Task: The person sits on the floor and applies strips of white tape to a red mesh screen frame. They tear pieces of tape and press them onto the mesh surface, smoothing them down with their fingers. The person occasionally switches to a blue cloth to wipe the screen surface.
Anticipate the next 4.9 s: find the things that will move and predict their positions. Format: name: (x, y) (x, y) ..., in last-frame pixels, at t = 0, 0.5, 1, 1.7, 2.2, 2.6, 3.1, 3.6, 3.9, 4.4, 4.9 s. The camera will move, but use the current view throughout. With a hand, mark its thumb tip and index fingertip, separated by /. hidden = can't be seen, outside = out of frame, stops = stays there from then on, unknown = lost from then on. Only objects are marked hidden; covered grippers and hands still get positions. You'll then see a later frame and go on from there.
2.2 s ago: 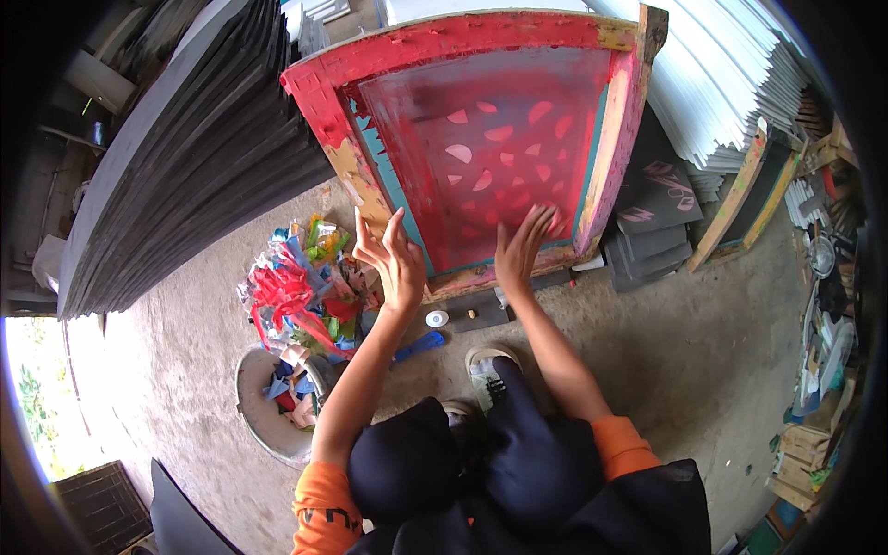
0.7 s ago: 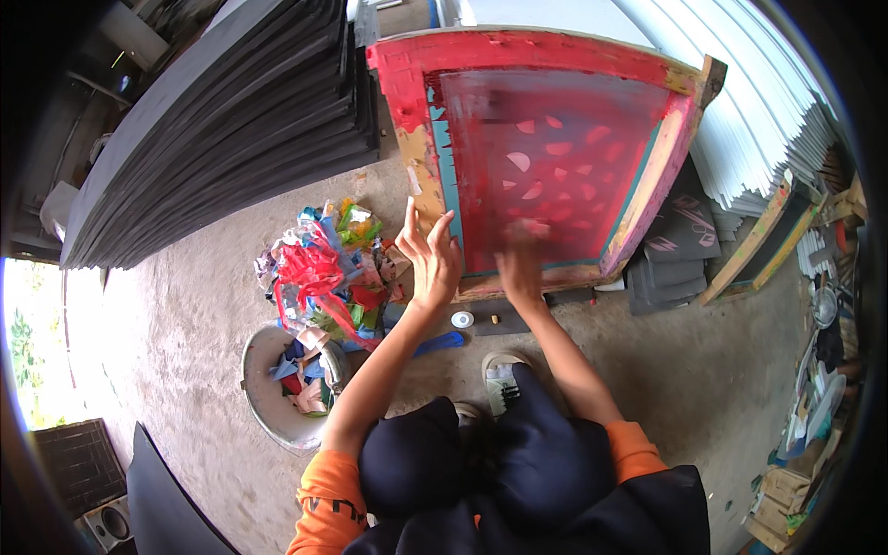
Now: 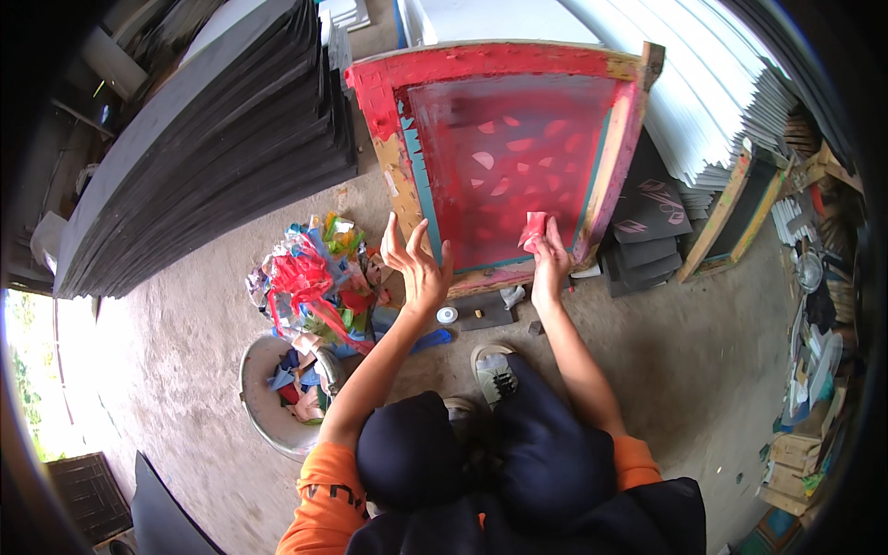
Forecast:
red-stained rag: (534, 230) (557, 258) (514, 275) (482, 305) stops
light blue cloth: (284, 372) (284, 372) (284, 372) (284, 372) (284, 372) (284, 372) (284, 372) (284, 372) (286, 366) (300, 371) (334, 316)
left hand: (447, 243)/(420, 221) (524, 265)/(510, 221) (493, 281)/(479, 261) (462, 292)/(461, 285) (332, 349)/(325, 337) (266, 413)/(262, 405) (325, 385)/(317, 374) (296, 383)/(279, 370) (292, 374)/(280, 369) (289, 370)/(282, 366) (304, 318)/(308, 314)
right hand: (537, 236)/(554, 218) (573, 257)/(565, 233) (548, 254)/(540, 241) (514, 297)/(512, 288) (376, 298)/(373, 300) (312, 357)/(305, 350) (334, 353)/(334, 352) (319, 352)/(319, 349) (320, 359)/(312, 353) (304, 365)/(290, 346) (343, 290)/(346, 268)

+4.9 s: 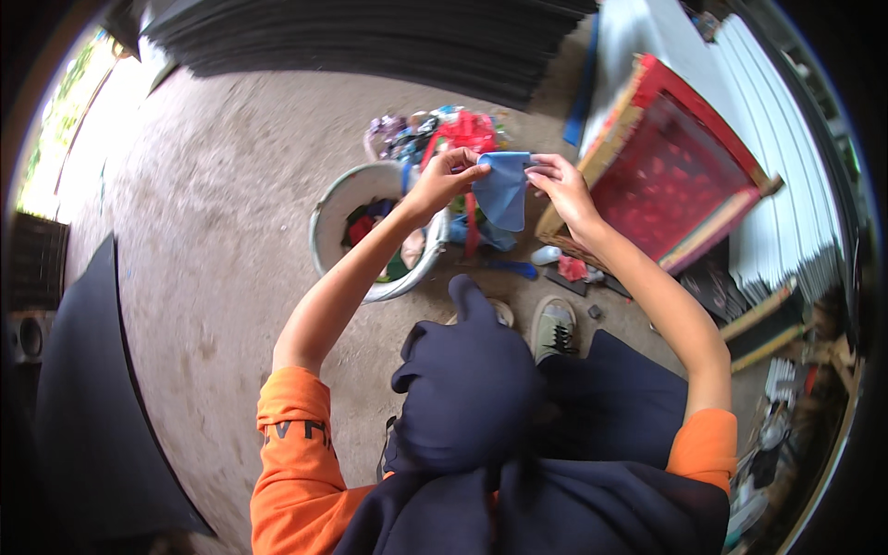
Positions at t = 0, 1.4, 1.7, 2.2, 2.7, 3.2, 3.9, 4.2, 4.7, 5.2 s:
light blue cloth: (504, 186) (649, 236) (632, 236) (605, 226) (648, 244) (674, 233) (677, 231) (686, 214) (703, 199) (677, 188)
left hand: (486, 168)/(483, 169) (598, 180)/(591, 137) (597, 184)/(589, 141) (595, 184)/(591, 141) (590, 182)/(583, 139) (590, 182)/(574, 136) (592, 181)/(576, 137) (593, 181)/(574, 137) (592, 179)/(575, 139) (590, 165)/(571, 134)
right hand: (528, 173)/(532, 162) (611, 212)/(644, 220) (589, 222)/(620, 220) (564, 218)/(593, 209) (615, 218)/(645, 230) (655, 198)/(677, 222) (660, 198)/(678, 222) (663, 176)/(687, 201) (675, 160)/(704, 181) (638, 163)/(672, 170)

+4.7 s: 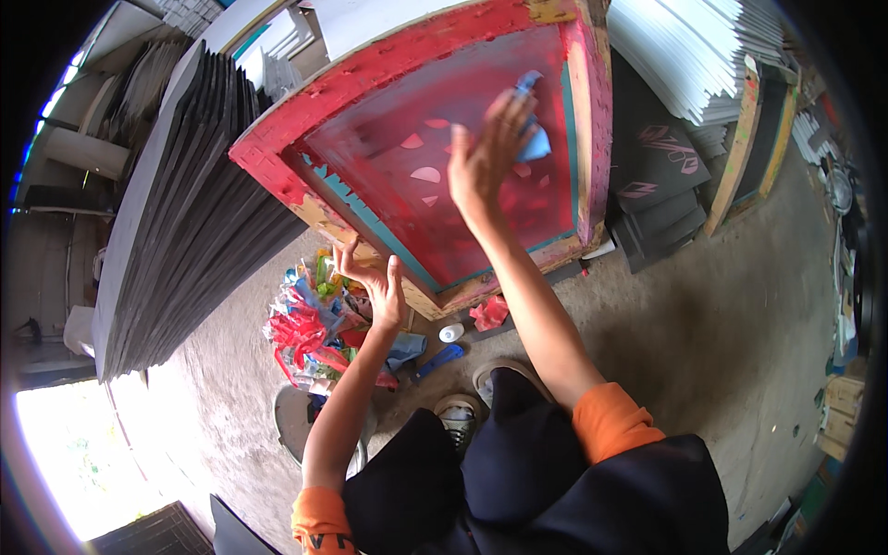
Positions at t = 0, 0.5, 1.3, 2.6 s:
light blue cloth: (530, 119) (491, 145) (536, 219) (554, 231)
left hand: (397, 256)/(347, 240) (380, 247)/(339, 240) (381, 242)/(339, 239) (438, 264)/(403, 251)
right hand: (450, 121)/(513, 91) (426, 173)/(464, 131) (490, 199)/(537, 192) (556, 228)/(575, 197)

